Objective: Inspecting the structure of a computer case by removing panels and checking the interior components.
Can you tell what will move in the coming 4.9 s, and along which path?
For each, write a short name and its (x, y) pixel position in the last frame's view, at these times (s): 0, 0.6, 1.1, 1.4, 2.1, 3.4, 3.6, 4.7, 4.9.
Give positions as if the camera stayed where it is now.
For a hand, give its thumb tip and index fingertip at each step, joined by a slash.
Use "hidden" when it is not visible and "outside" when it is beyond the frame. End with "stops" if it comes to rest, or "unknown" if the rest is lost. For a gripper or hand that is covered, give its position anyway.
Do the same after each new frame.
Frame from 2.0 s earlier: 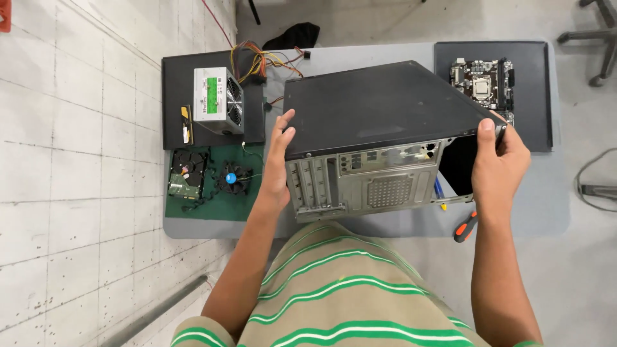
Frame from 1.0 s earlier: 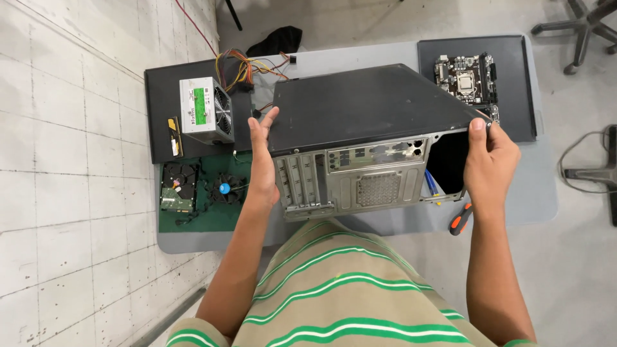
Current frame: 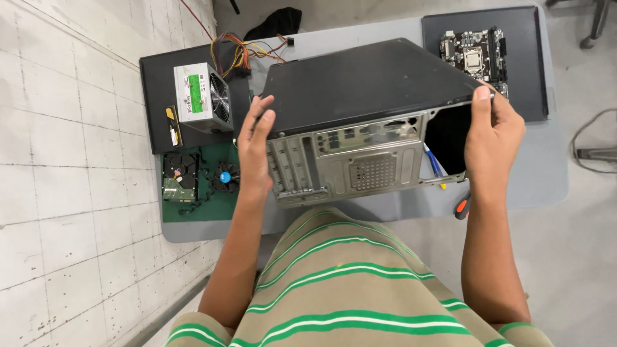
black computer case: (368, 120) (347, 119) (317, 107) (302, 119) (295, 147) (340, 144) stops
case front-panel cable bundle: hidden hidden (363, 88) (363, 88) (363, 88) (411, 115) (410, 116) (355, 112) (356, 115)
left hand: (267, 114)/(272, 98) (249, 171)/(257, 160) (287, 192)/(297, 188) (286, 191)/(300, 179) (227, 184)/(262, 178) (270, 172)/(282, 175) (265, 171)/(274, 175) (309, 176)/(297, 164) (310, 177)/(299, 166)
right hand: (485, 89)/(479, 119) (346, 91)/(381, 44) (228, 145)/(226, 99) (214, 192)/(208, 175) (409, 97)/(402, 99) (410, 124)/(415, 135) (410, 127)/(416, 138) (360, 97)/(357, 97) (358, 83)/(354, 83)

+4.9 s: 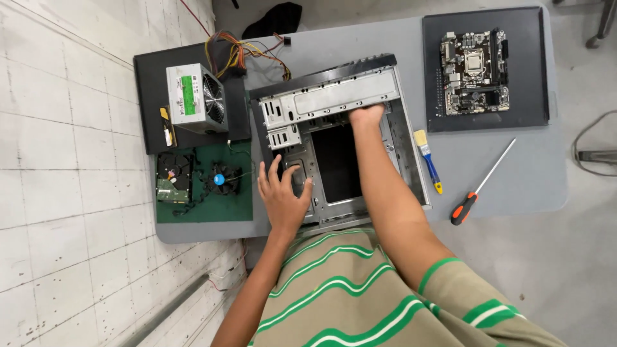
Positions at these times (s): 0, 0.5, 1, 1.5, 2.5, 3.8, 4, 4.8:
case front-panel cable bundle: (356, 119) (358, 129) hidden hidden (343, 123) (359, 117) (368, 121) (351, 113)
left hand: (309, 180)/(298, 169) (355, 130)/(363, 143) (308, 109)/(321, 111) (308, 120)/(317, 117) (303, 128)/(317, 134) (308, 112)/(310, 112) (309, 120)/(311, 122) (313, 109)/(316, 117)
right hand: (359, 83)/(355, 83) (375, 93)/(369, 91) (380, 102)/(378, 99) (380, 124)/(378, 126) (446, 148)/(445, 150) (416, 163)/(412, 163) (363, 147)/(359, 147) (354, 115)/(353, 99)

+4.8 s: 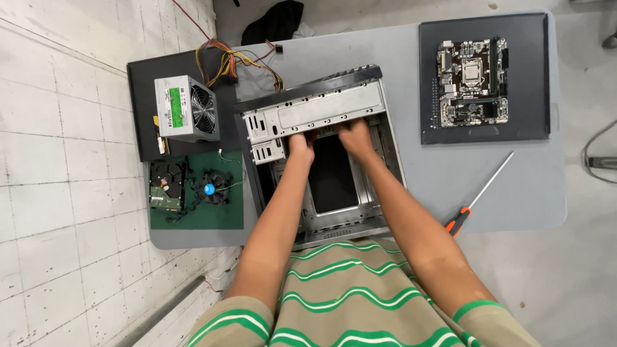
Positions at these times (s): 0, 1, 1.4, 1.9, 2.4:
left hand: (301, 116)/(305, 123) (312, 229)/(310, 227) (279, 237)/(250, 213) (281, 219)/(251, 203) (281, 219)/(252, 204)
right hand: (339, 125)/(338, 108) (456, 155)/(455, 155) (472, 129)/(472, 128) (478, 110)/(512, 117) (474, 110)/(511, 116)

